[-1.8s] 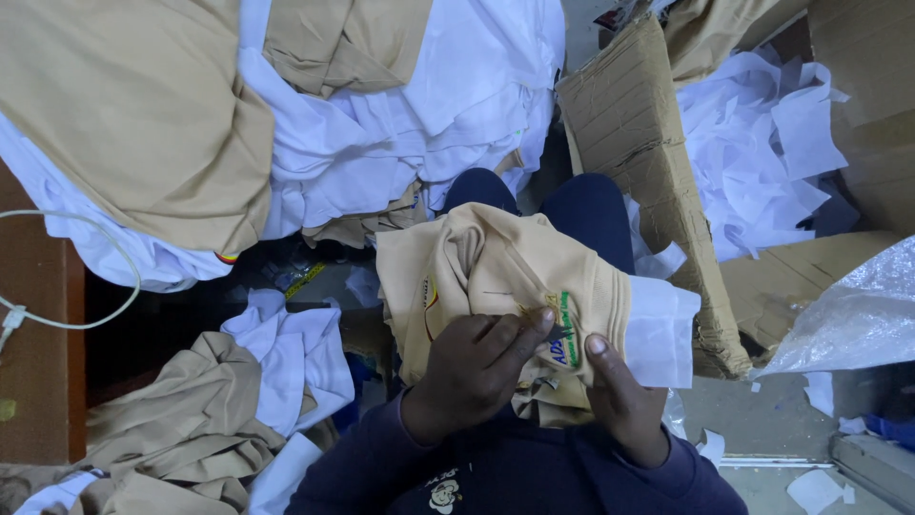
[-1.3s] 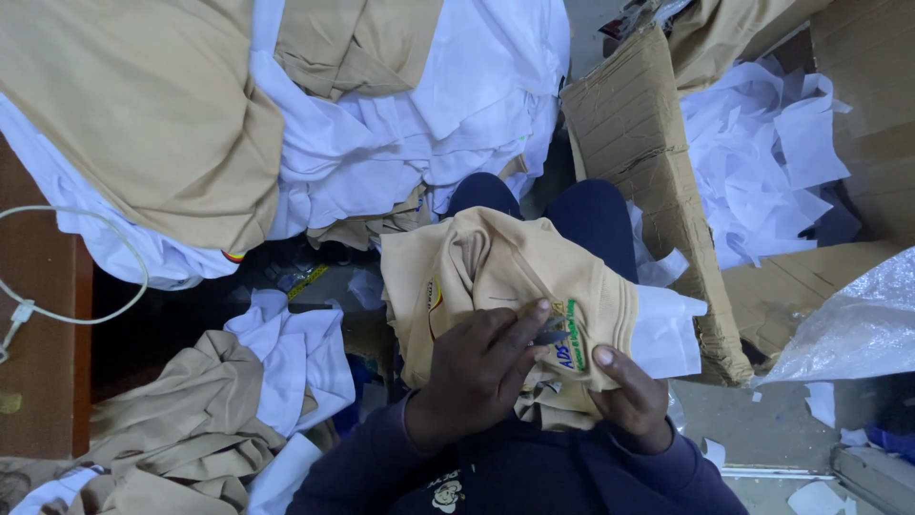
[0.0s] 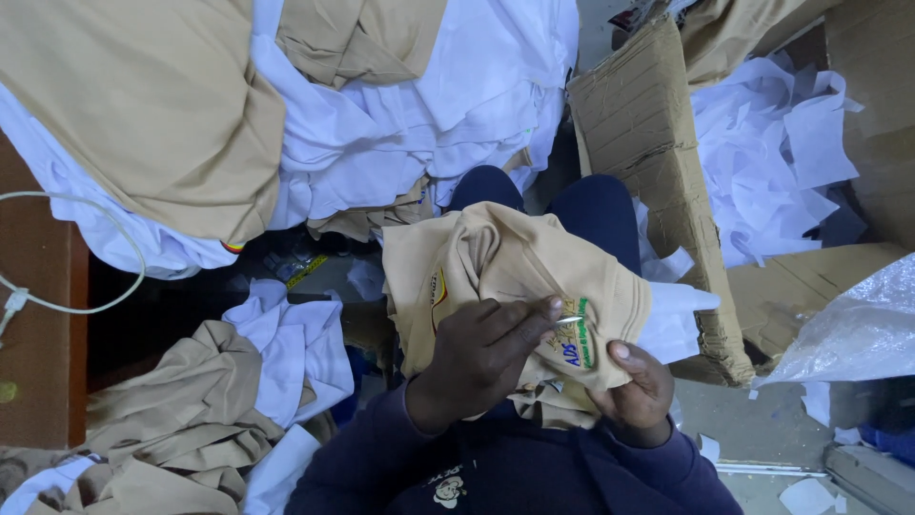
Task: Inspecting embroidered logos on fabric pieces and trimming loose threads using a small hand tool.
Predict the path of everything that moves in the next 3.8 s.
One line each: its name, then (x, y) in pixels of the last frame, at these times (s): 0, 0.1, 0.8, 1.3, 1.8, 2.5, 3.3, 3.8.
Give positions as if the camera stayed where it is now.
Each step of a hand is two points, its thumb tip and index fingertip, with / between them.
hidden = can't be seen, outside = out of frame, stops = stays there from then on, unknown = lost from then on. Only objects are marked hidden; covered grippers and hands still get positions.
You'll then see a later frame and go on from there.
right hand: (602, 368)/(617, 352) (592, 381)/(620, 352) (625, 344)/(580, 286) (621, 345)/(574, 292) (623, 341)/(579, 283) (620, 340)/(578, 284) (617, 343)/(577, 282) (610, 353)/(602, 314)

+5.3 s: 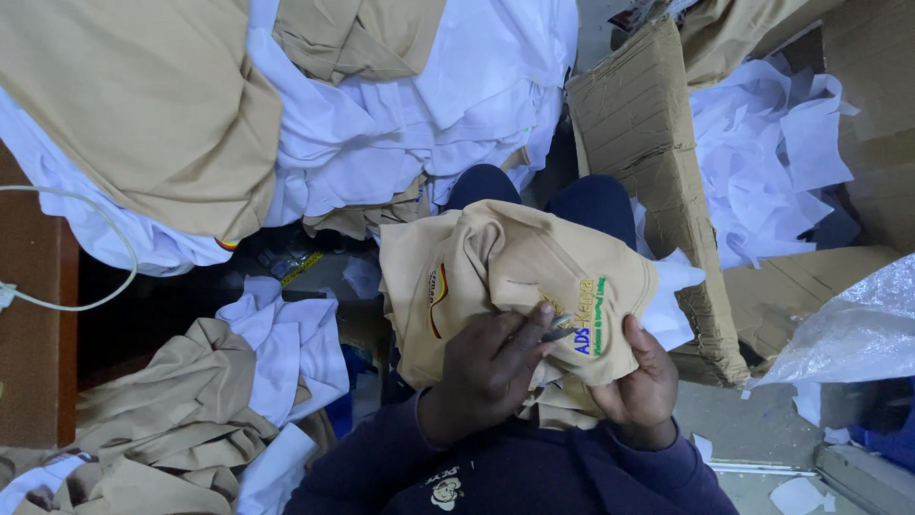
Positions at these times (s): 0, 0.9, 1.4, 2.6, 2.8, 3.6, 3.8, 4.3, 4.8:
small metal thread snips: (552, 329) (532, 326) (538, 327) (543, 335) (544, 332) (538, 325) (535, 326) (545, 330) (548, 332)
left hand: (548, 343)/(546, 308) (532, 345)/(527, 304) (533, 341)/(527, 310) (540, 351)/(534, 314) (543, 347)/(535, 310) (533, 336)/(531, 312) (531, 344)/(525, 307) (535, 342)/(536, 313) (555, 347)/(541, 308)
right hand: (628, 317)/(579, 284) (628, 323)/(591, 283) (629, 326)/(580, 290) (634, 326)/(593, 286) (626, 331)/(581, 289) (625, 332)/(578, 287) (637, 331)/(597, 286) stops

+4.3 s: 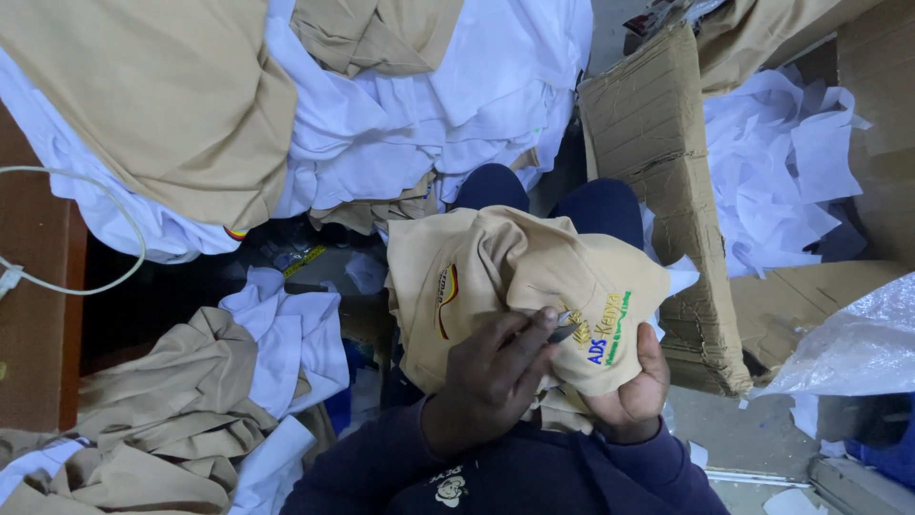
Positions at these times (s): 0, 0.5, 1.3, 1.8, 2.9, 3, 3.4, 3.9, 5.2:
small metal thread snips: (559, 330) (562, 333) (557, 324) (556, 327) (555, 319) (555, 319) (557, 311) (556, 319) (547, 316)
left hand: (548, 342)/(551, 312) (567, 347)/(556, 308) (555, 339)/(551, 299) (557, 343)/(549, 303) (548, 331)/(547, 300) (547, 329)/(546, 300) (545, 323)/(550, 293) (554, 335)/(551, 296) (546, 329)/(535, 298)
right hand: (648, 329)/(607, 286) (648, 328)/(610, 286) (647, 332)/(606, 286) (645, 334)/(602, 291) (639, 329)/(588, 288) (638, 330)/(591, 288) (630, 377)/(598, 287) (631, 344)/(591, 290) (631, 345)/(596, 290)

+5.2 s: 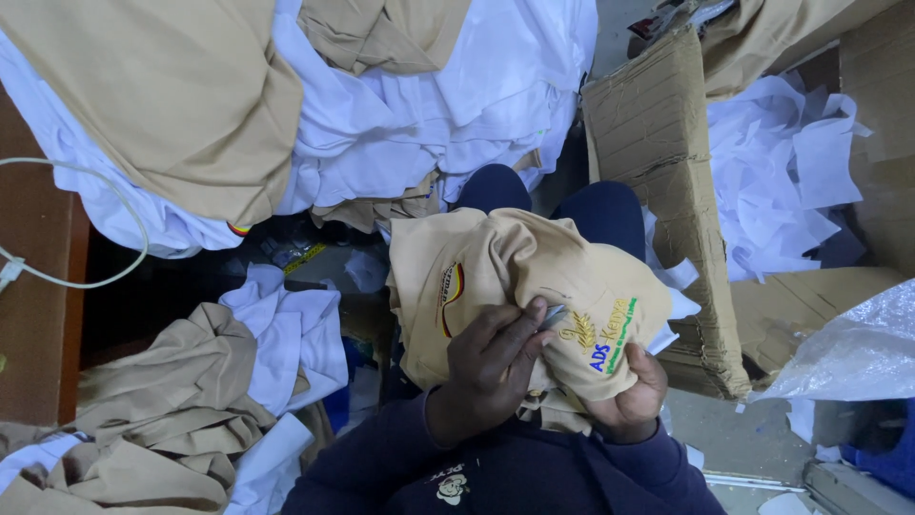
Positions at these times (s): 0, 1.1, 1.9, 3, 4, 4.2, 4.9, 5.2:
small metal thread snips: (550, 318) (549, 323) (554, 323) (551, 323) (551, 311) (548, 312) (568, 325) (566, 327)
left hand: (549, 330)/(539, 300) (549, 335)/(542, 301) (551, 338)/(546, 306) (550, 338)/(546, 304) (541, 320)/(545, 298) (542, 323)/(543, 298) (561, 338)/(563, 306) (560, 338)/(563, 307)
right hand: (633, 348)/(598, 293) (638, 347)/(606, 292) (637, 347)/(602, 292) (634, 347)/(600, 291) (631, 350)/(597, 293) (632, 349)/(594, 289) (623, 333)/(588, 293) (616, 339)/(589, 301)

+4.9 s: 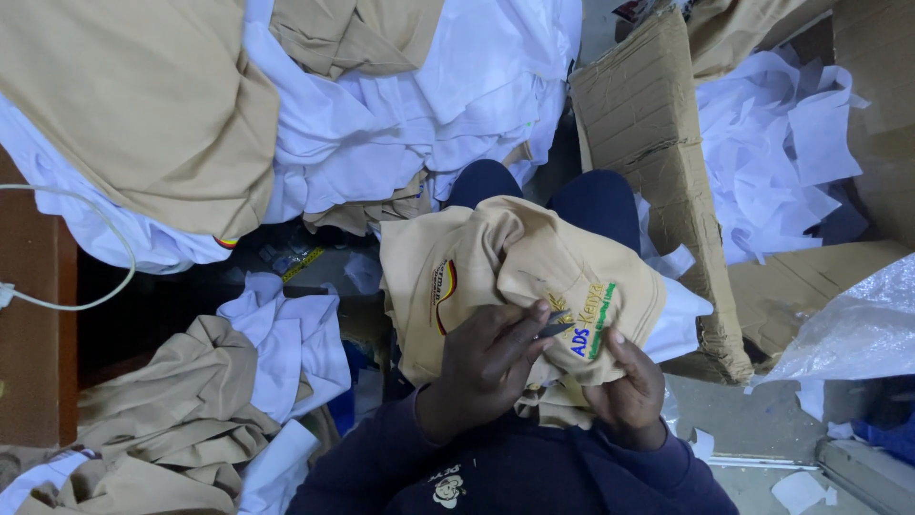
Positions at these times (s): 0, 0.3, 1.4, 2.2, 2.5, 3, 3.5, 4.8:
right hand: (610, 329)/(574, 290) (605, 334)/(577, 297) (602, 346)/(595, 320) (604, 329)/(577, 298) (602, 334)/(572, 295) (599, 342)/(577, 307) (589, 368)/(597, 351) (603, 345)/(591, 324)

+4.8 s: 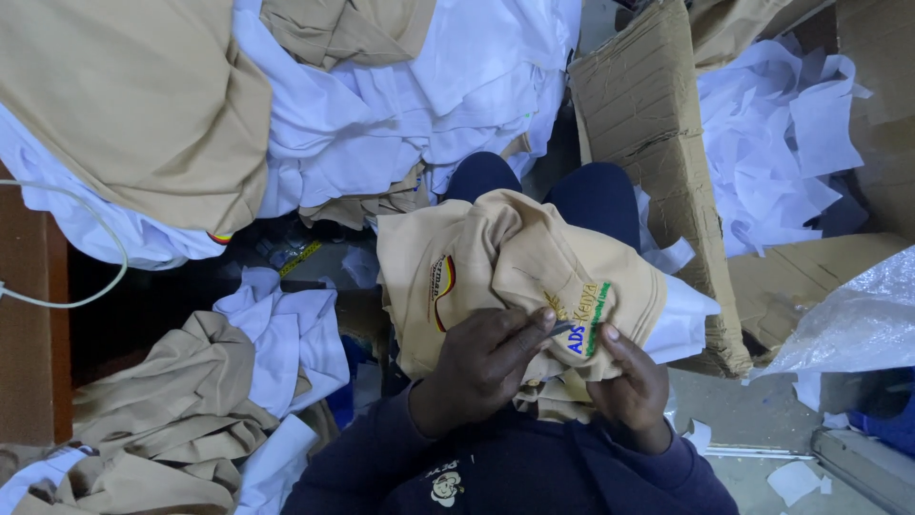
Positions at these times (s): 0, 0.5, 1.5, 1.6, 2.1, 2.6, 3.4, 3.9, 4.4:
small metal thread snips: (555, 329) (552, 327) (415, 295) (434, 302) (522, 331) (529, 333) (529, 326) (534, 327) (525, 327)
left hand: (541, 340)/(551, 314) (539, 337)/(545, 314) (443, 281)/(433, 224) (485, 344)/(495, 299) (528, 345)/(529, 290) (524, 346)/(530, 306) (517, 337)/(526, 304) (514, 334)/(530, 311) (520, 342)/(524, 307)
right hand: (603, 341)/(591, 319) (605, 334)/(595, 303) (622, 310)/(586, 276) (623, 305)/(586, 273) (634, 311)/(579, 276) (637, 312)/(589, 283) (631, 307)/(581, 273) (622, 310)/(573, 274) (623, 308)/(575, 274)

